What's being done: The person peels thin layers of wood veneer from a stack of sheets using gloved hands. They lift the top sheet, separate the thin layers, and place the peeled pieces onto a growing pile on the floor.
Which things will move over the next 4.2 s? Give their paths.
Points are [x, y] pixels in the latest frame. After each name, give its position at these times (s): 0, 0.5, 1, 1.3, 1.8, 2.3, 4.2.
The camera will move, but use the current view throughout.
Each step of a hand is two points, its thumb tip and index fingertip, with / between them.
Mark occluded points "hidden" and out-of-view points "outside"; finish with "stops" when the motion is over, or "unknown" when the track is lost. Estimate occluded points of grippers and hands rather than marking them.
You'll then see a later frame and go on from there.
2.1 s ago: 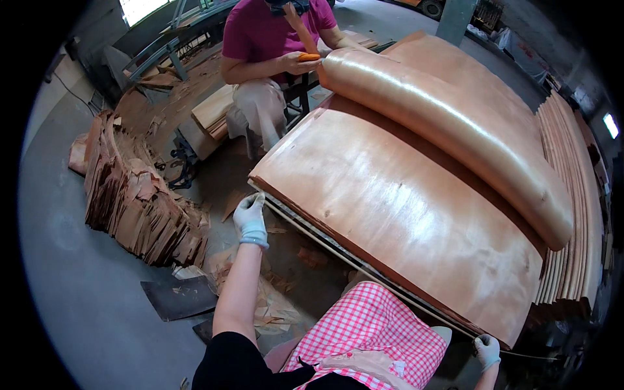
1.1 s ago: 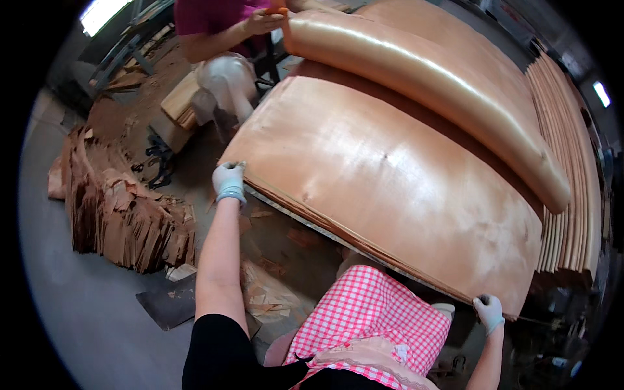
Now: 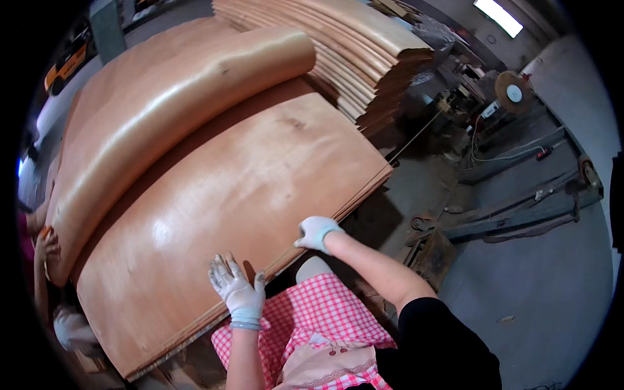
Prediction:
thin brown veneer tape: [281, 259] [328, 223] [399, 164] [342, 246] [331, 271] [336, 241] [208, 312]
left hand: [255, 276]/[221, 258] [252, 281]/[217, 259] [263, 276]/[240, 264] [290, 303]/[281, 293] [233, 322]/[235, 320] [260, 319]/[254, 306] [145, 350]/[144, 350]
right hand: [299, 244]/[307, 236] [384, 177]/[384, 174] [362, 193]/[364, 194] [285, 308]/[282, 303] [268, 321]/[270, 313] [259, 292]/[258, 296] [327, 229]/[329, 224]

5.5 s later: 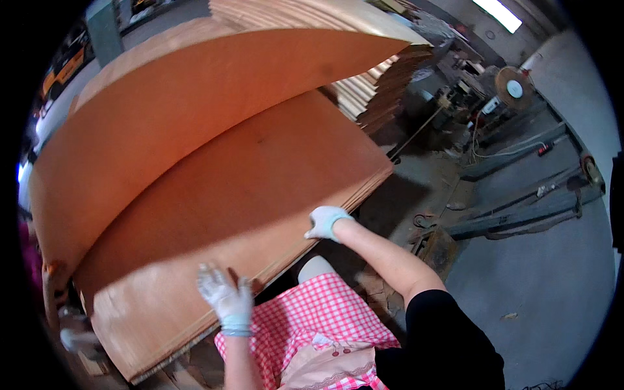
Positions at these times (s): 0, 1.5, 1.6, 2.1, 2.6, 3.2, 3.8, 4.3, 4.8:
thin brown veneer tape: [285, 255] [344, 226] [267, 272] [212, 302] [225, 296] [306, 236] [417, 146] [348, 225] [206, 303]
left hand: [242, 281]/[209, 265] [268, 304]/[264, 302] [223, 314]/[221, 315] [130, 359]/[132, 363] [130, 346]/[115, 351] [238, 287]/[196, 270] [228, 296]/[203, 289] [269, 304]/[265, 300] [124, 364]/[126, 367]
right hand: [309, 236]/[318, 225] [269, 311]/[262, 300] [268, 292]/[265, 283] [318, 223]/[323, 217] [315, 232]/[325, 224] [365, 185]/[365, 181] [392, 164]/[393, 162] [271, 312]/[269, 305] [325, 217]/[328, 214]

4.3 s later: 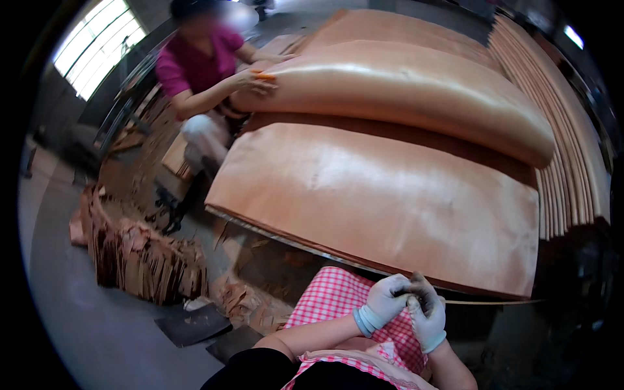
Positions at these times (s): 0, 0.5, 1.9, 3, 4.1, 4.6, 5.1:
thin brown veneer tape: [478, 302] [340, 241] [568, 296] [347, 250] [425, 276] [456, 286] [504, 305]
left hand: [410, 293]/[412, 288] [222, 194]/[219, 197] [406, 265]/[401, 226] [245, 210]/[243, 211] [424, 271]/[419, 234] [407, 269]/[407, 230] [450, 307]/[453, 289]
right hand: [409, 299]/[410, 293] [478, 282]/[479, 282] [518, 293]/[519, 293] [459, 281]/[460, 281] [446, 279]/[450, 279] [516, 294]/[518, 292] [466, 301]/[468, 299]

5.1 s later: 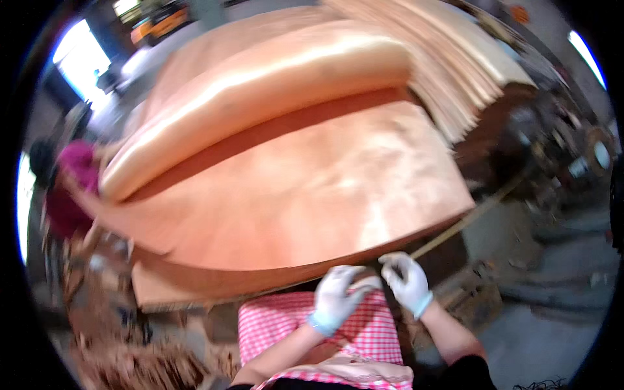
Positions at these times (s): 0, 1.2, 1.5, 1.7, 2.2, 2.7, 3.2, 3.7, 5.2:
thin brown veneer tape: [449, 234] [223, 291] [230, 293] [231, 294] [222, 290] [219, 287] [254, 271] [284, 251] [250, 275]
thin wood veneer sheet: [302, 190] [302, 190] [302, 190] [302, 190] [302, 190] [156, 258] [113, 290] [139, 271] [115, 288]
left hand: [368, 287]/[361, 269] [146, 299]/[148, 303] [148, 298]/[149, 302] [149, 298]/[150, 301] [144, 296]/[144, 300] [140, 298]/[139, 301] [139, 266]/[138, 267] [150, 226]/[149, 224] [133, 251]/[134, 253]
right hand: [384, 271]/[386, 267] [333, 269]/[339, 269] [334, 267]/[339, 266] [331, 269]/[337, 270] [318, 270]/[326, 270] [319, 269]/[326, 269] [320, 259]/[326, 262] [321, 256]/[326, 259] [322, 269]/[327, 272]

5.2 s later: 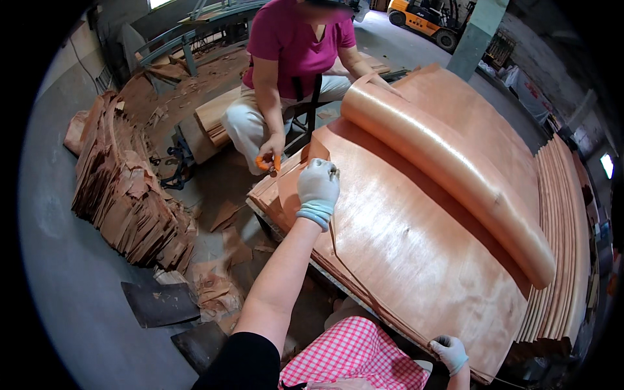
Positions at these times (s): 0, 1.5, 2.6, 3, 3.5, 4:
thin brown veneer tape: [361, 288] [349, 266] [350, 265] [341, 264] [341, 257] [340, 256]
thin wood veneer sheet: [409, 234] [389, 241] stops
left hand: [336, 171]/[334, 171] [249, 174]/[245, 174] [251, 177]/[247, 176] [261, 184]/[255, 183] [265, 190]/[260, 189] [259, 187]/[252, 186]
right hand: [432, 344]/[430, 347] [440, 357]/[438, 360] [446, 355]/[444, 359] [435, 348]/[435, 353] stops

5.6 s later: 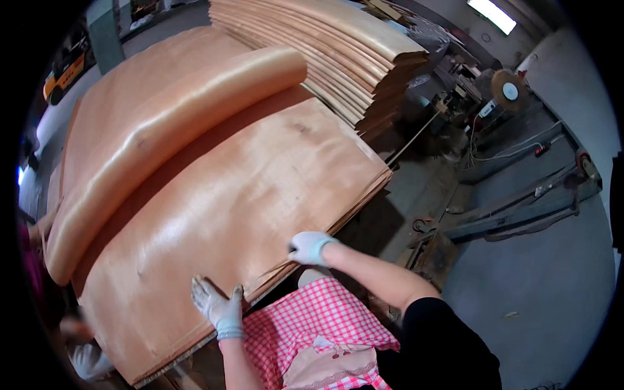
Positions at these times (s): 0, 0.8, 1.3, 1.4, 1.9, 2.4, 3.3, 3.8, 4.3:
thin brown veneer tape: [268, 273] [436, 132] [436, 132] [423, 151] [404, 184] [376, 233] outside hidden hidden
left hand: [237, 291]/[197, 277] [225, 300]/[188, 282] [225, 296]/[190, 280] [225, 298]/[190, 282] [295, 234]/[270, 217] [320, 274]/[302, 254] [236, 367]/[229, 364] [162, 380]/[165, 382] [166, 385]/[167, 386]
right hand: [294, 254]/[297, 250] [391, 174]/[395, 175] [362, 201]/[363, 190] [377, 185]/[378, 179] [365, 219]/[367, 226] [343, 257]/[346, 261] [221, 381]/[221, 378] [174, 380]/[169, 372] [180, 367]/[175, 358]

